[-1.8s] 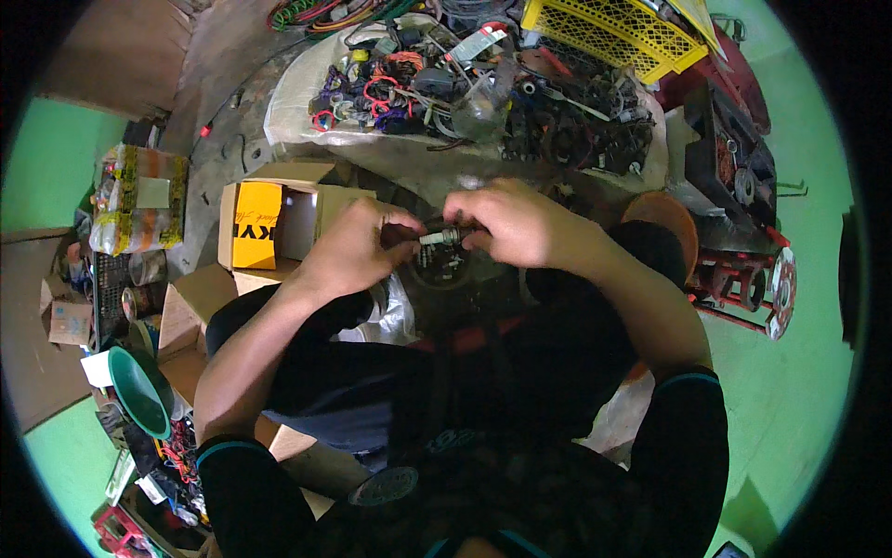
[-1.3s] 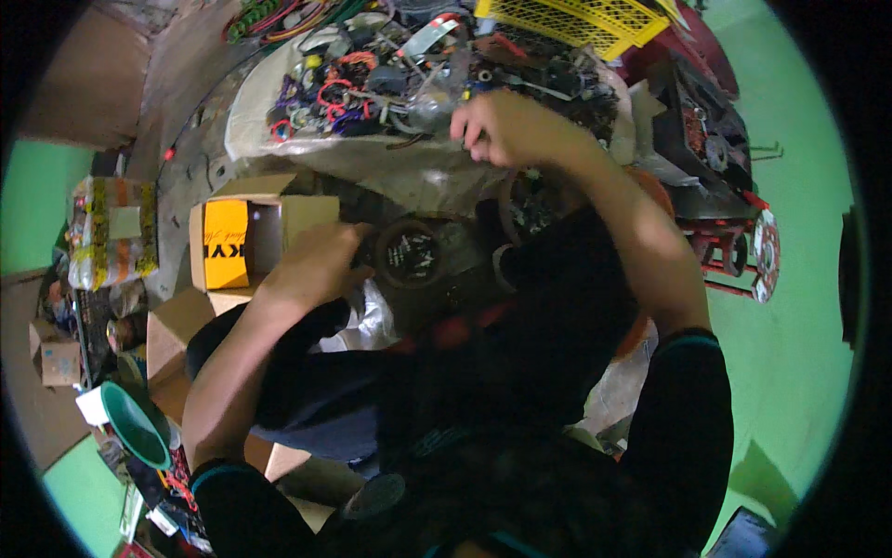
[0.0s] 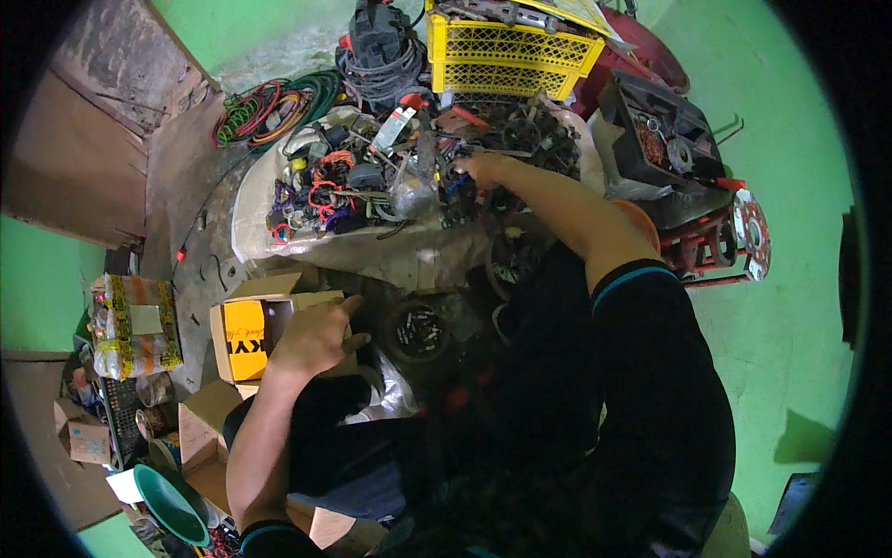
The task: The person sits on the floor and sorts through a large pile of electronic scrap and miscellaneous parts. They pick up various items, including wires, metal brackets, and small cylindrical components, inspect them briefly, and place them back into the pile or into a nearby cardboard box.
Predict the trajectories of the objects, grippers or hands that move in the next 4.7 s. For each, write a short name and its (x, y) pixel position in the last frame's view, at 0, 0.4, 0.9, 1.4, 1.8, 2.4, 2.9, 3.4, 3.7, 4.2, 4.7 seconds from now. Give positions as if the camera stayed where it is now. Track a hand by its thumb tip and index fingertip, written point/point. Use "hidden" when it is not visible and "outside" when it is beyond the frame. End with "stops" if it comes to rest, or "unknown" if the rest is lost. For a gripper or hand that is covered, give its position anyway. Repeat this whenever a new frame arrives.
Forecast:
round metal ring: hidden hidden hidden hidden (468, 140) (447, 220) (530, 233) hidden hidden hidden hidden
left hand: (363, 340)/(356, 301) (367, 339)/(360, 301) (369, 337)/(363, 296) (364, 330)/(362, 287) (367, 330)/(364, 288) (397, 300)/(389, 267) (385, 309)/(385, 278) (377, 312)/(375, 281) stops
right hand: (481, 187)/(455, 161) (483, 180)/(480, 169) (476, 183)/(459, 161) (465, 175)/(463, 165) (463, 138)/(470, 132) (450, 207)/(447, 209) (537, 207)/(537, 203) (500, 183)/(492, 173) (478, 187)/(468, 171) (469, 184)/(473, 180) (472, 186)/(466, 178)

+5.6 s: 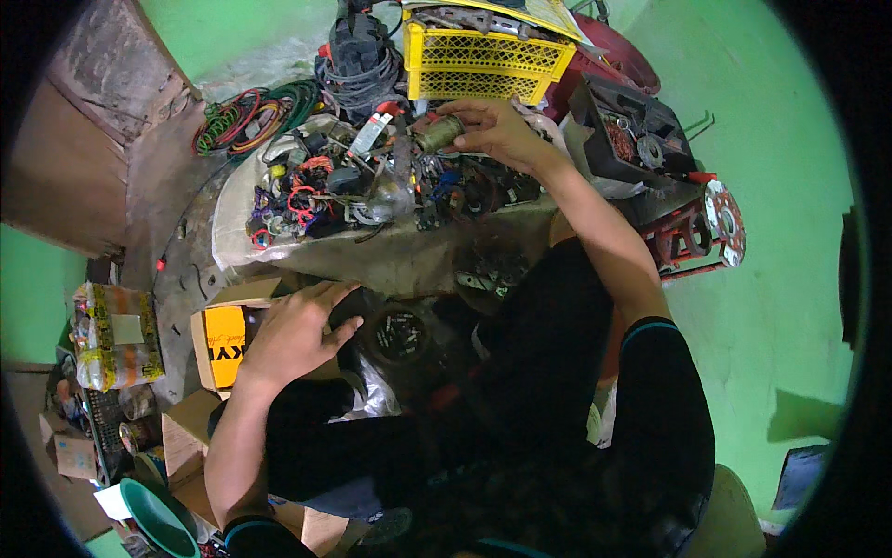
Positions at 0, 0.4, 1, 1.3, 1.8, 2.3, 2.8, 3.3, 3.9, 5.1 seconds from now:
brass-colored metal cylinder: (438, 134) (477, 202) hidden hidden hidden hidden hidden hidden hidden hidden
gray metal bracket: hidden hidden hidden hidden (425, 168) (419, 157) (379, 230) (365, 226) (473, 211) hidden
left hand: (360, 325)/(355, 285) (358, 331)/(353, 291) (355, 331)/(357, 292) (351, 323)/(345, 287) (353, 322)/(350, 285) (353, 316)/(346, 272) (321, 247)/(331, 258) (307, 248)/(320, 254) (363, 296)/(361, 266) (346, 299)/(344, 272)
right hand: (457, 145)/(439, 114) (492, 209)/(479, 190) (463, 190)/(448, 174) (439, 224)/(412, 207) (432, 181)/(426, 168) (442, 149)/(429, 128) (408, 204)/(387, 172) (402, 189)/(387, 192) (488, 239)/(471, 214) (467, 166)/(460, 161)

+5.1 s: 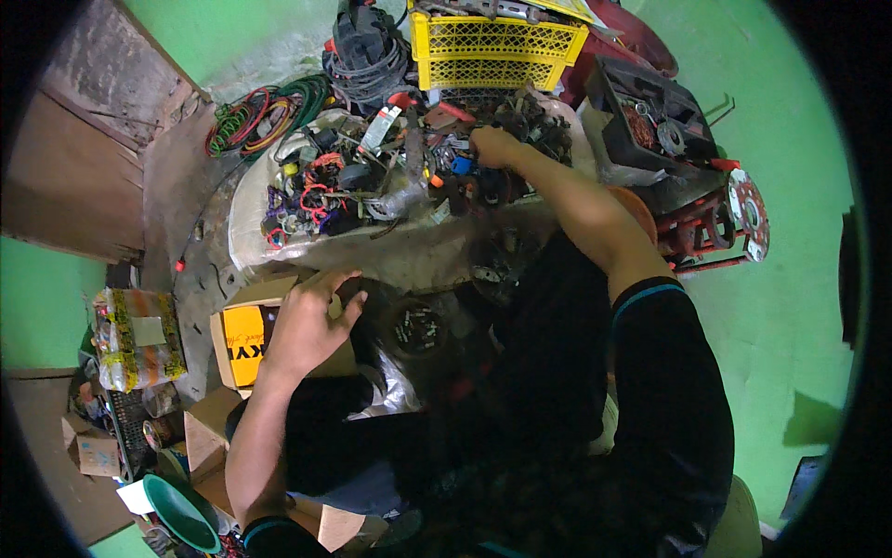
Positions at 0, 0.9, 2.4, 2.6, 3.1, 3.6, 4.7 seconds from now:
white ceramic spark plug: hidden hidden hidden hidden hidden (404, 161) (356, 239)
left hand: (359, 301)/(356, 274) (349, 292)/(347, 265) (349, 300)/(348, 267) (358, 294)/(355, 265) (352, 299)/(347, 269) (357, 271)/(341, 232) (337, 258)/(335, 239)
right hand: (486, 156)/(478, 151) (452, 187)/(442, 165) (460, 184)/(441, 175) (458, 178)/(447, 175) (456, 164)/(457, 160) (420, 172)/(425, 164) (391, 238)/(377, 227)

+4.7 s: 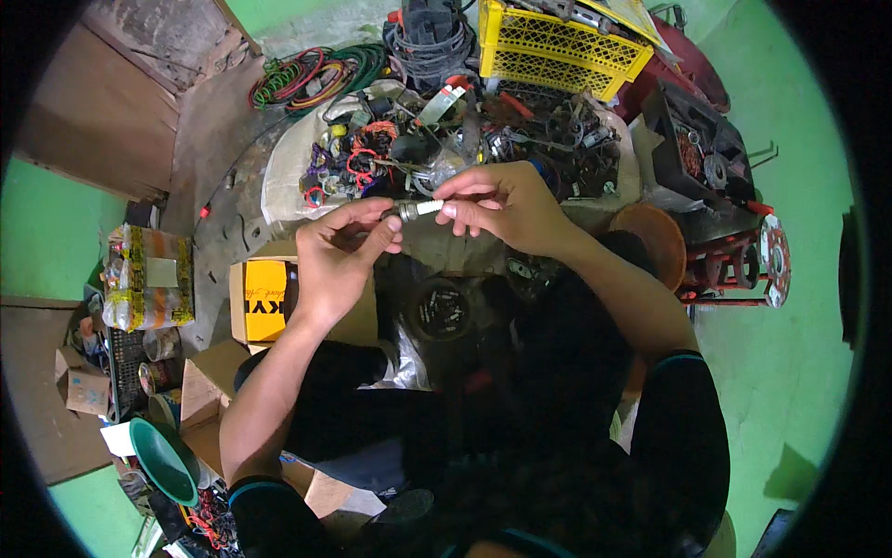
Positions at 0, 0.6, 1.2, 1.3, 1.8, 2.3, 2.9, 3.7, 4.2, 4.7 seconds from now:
white ceramic spark plug: (415, 209) (443, 299) hidden hidden hidden hidden hidden hidden hidden hidden
left hand: (392, 225)/(392, 206) (414, 309)/(410, 285) (397, 301)/(392, 260) (397, 301)/(390, 260) (390, 293)/(386, 251) (393, 296)/(389, 258) (397, 298)/(392, 256) (387, 233)/(390, 205) (389, 240)/(382, 210) (381, 237)/(371, 212)
right hand: (453, 214)/(439, 200) (476, 292)/(459, 273) (522, 164)/(513, 157) (515, 169)/(507, 162) (500, 174)/(496, 163) (506, 162)/(509, 157) (504, 162)/(507, 160) (426, 212)/(420, 195) (443, 216)/(429, 200) (446, 217)/(435, 203)

